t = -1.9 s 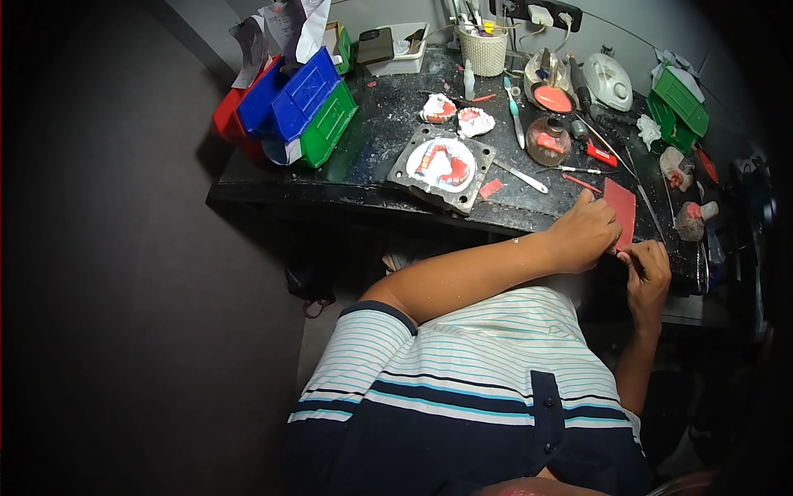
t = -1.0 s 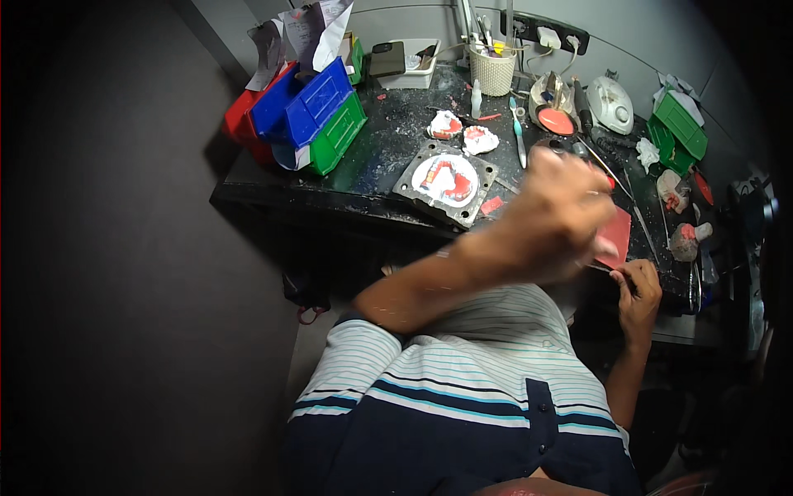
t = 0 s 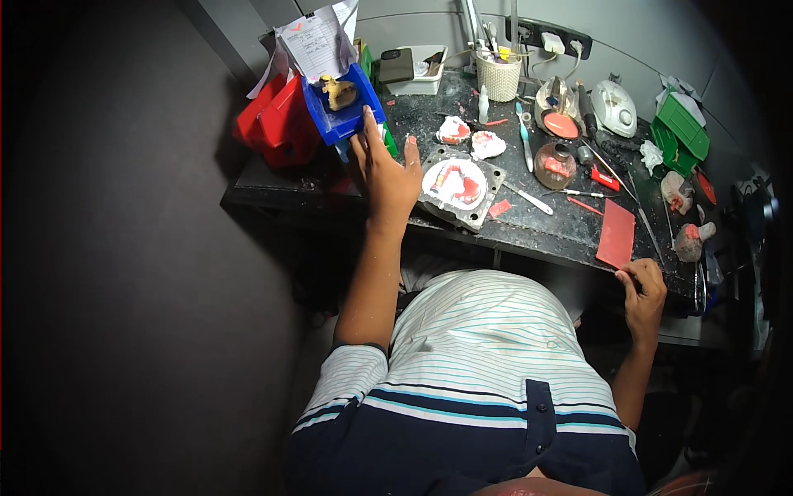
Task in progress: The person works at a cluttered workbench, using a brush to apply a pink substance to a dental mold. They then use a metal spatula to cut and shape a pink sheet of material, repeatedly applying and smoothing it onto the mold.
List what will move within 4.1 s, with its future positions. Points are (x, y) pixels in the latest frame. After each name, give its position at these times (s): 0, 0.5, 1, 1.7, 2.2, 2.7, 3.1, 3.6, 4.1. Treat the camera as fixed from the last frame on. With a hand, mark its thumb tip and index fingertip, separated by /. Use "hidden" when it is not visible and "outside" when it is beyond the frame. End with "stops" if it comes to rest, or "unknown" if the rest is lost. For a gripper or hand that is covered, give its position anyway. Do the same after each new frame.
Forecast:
stacked blue and green plastic bins: (346, 112) (344, 111) (343, 112) (335, 112) (329, 106) stops
red plastic bin stack: (275, 120) (275, 120) (275, 120) (275, 120) (275, 120) (275, 120) (258, 121) (262, 119) (255, 127)
left hand: (411, 141)/(363, 107) (410, 145)/(365, 108) (405, 148)/(364, 111) (381, 146)/(351, 112) (354, 145)/(323, 115) (349, 147)/(310, 120) (271, 126)/(236, 138) (282, 121)/(246, 129) (264, 126)/(225, 114)

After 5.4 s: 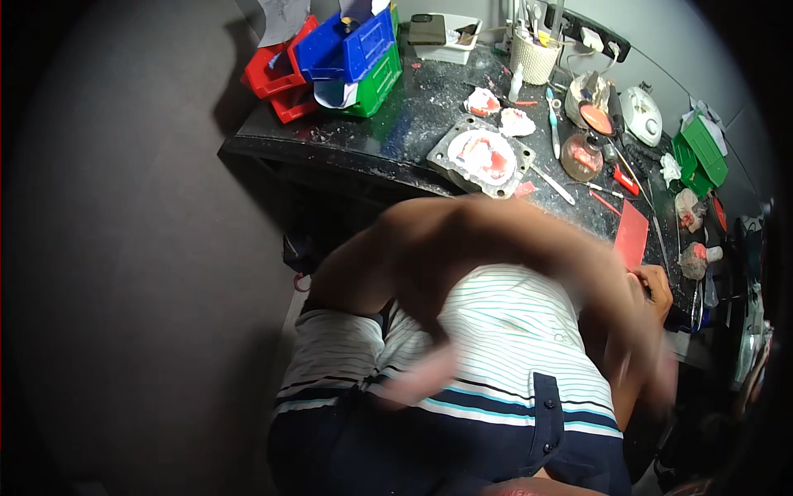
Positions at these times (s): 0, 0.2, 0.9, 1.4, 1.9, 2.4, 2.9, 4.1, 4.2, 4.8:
pink wax sheet: (632, 236) (639, 241) (640, 238) (638, 236) (638, 233) (638, 232) (637, 232) (617, 249) stops
left hand: (468, 422)/(620, 372) (611, 289)/(621, 268) (612, 271)/(621, 266) (617, 269)/(622, 264) (615, 270)/(622, 263) (616, 266)/(619, 259) (617, 263)/(616, 251) (606, 281)/(616, 260) (606, 281)/(617, 261) (604, 251)/(622, 238)
right hand: (632, 273)/(638, 270) (631, 280)/(635, 280) (630, 276)/(633, 275) (631, 275)/(636, 273) (632, 268)/(636, 269) (629, 269)/(632, 267) (627, 268)/(631, 267) (628, 284)/(630, 279) (643, 276)/(647, 269) (654, 273)/(655, 269)

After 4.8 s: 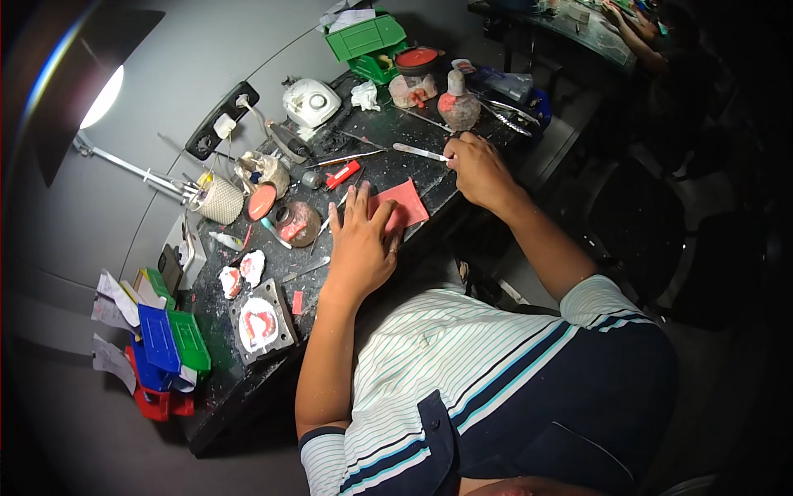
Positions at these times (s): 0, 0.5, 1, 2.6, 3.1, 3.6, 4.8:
pink wax sheet: (399, 207) (403, 198) (419, 197) (419, 192) (425, 192) (429, 193) (392, 188)
metal wax knife: (423, 153) (424, 139) (476, 157) (447, 192) (466, 194) (483, 190) (422, 146)
left hand: (394, 228)/(391, 201) (401, 219)/(394, 198) (433, 213)/(414, 187) (436, 208)/(411, 178) (438, 209)/(411, 181) (440, 207)/(412, 175) (395, 215)/(393, 174)
right hand: (454, 160)/(450, 157) (453, 160)/(451, 154) (446, 162)/(441, 155) (433, 187)/(421, 175) (449, 188)/(440, 178) (460, 185)/(454, 179) (429, 147)/(444, 141)

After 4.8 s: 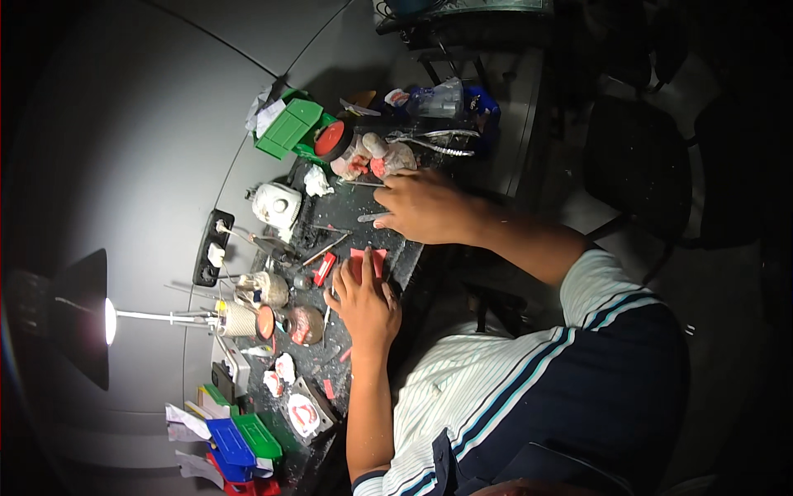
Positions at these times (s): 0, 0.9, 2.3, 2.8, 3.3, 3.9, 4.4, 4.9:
pink wax sheet: (367, 265) (366, 267) (370, 266) (369, 261) (336, 303) (336, 303) (336, 303) (363, 242)
thin pink wax strip: (346, 355) (346, 355) (346, 355) (346, 355) (333, 345) (317, 333) (346, 321) (360, 315)
thin pink wax strip: hidden hidden hidden (357, 225) (353, 272) (349, 325) (346, 300) (344, 311)
left hand: (385, 283)/(366, 248) (379, 290)/(365, 258) (386, 289)/(369, 262) (394, 285)/(375, 261) (309, 310)/(305, 306) (328, 334)/(323, 334) (349, 325)/(348, 324) (366, 315)/(357, 306)
right hand: (382, 215)/(394, 201) (397, 257)/(404, 241) (390, 249)/(394, 244) (391, 219)/(395, 216) (367, 299)/(363, 291) (369, 299)/(372, 294) (367, 277)/(370, 269) (389, 202)/(384, 182)

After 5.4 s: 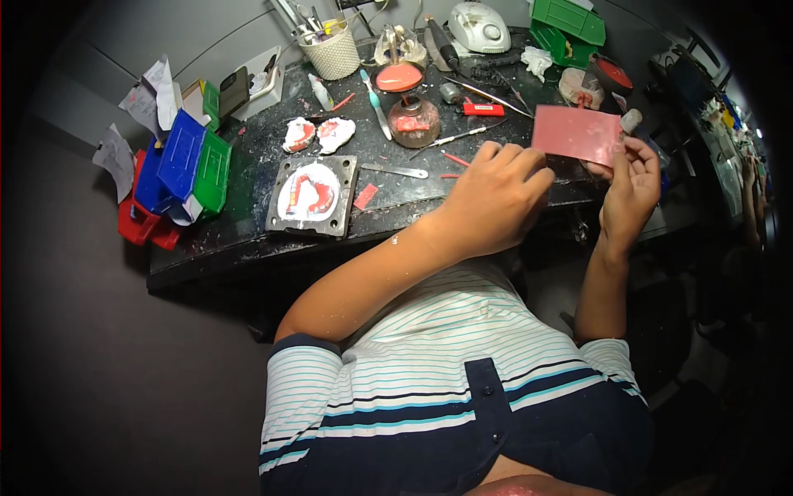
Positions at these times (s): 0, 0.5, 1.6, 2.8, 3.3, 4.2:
pink wax sheet: (576, 135) (530, 168) (533, 168) (550, 165) (564, 180) (557, 174)
left hand: (534, 205)/(544, 180) (526, 215)/(529, 203) (520, 217)/(520, 209) (500, 202)/(511, 194) (488, 191)/(491, 193) (482, 189)/(483, 186)
right hand: (612, 146)/(618, 136) (546, 223)/(550, 209) (544, 211)/(544, 201) (532, 208)/(540, 202) (517, 205)/(526, 200) (511, 205)/(519, 203)

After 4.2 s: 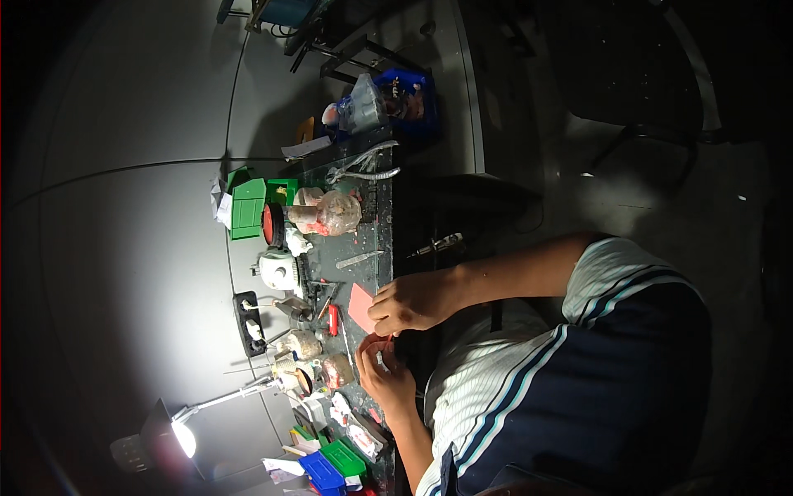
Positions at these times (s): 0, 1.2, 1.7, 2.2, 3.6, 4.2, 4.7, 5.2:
pink wax sheet: (363, 309) (364, 313) (367, 313) (369, 312) (385, 315) (375, 333) (381, 318) (380, 310)
metal wax knife: (359, 258) (359, 258) (359, 258) (359, 258) (359, 258) (363, 245) (329, 222) (378, 281)
left hand: (387, 344)/(384, 345) (391, 344)/(386, 344) (399, 338)/(390, 337) (401, 332)/(395, 330) (437, 336)/(401, 316) (462, 399)/(418, 346) (409, 333)/(379, 320) (407, 318)/(374, 311)
right hand: (395, 337)/(397, 327) (395, 330)/(400, 319) (400, 322)/(397, 317) (403, 313)/(397, 305) (384, 239)/(368, 229) (390, 221)/(381, 217) (372, 240)/(373, 232) (364, 291)/(357, 288)

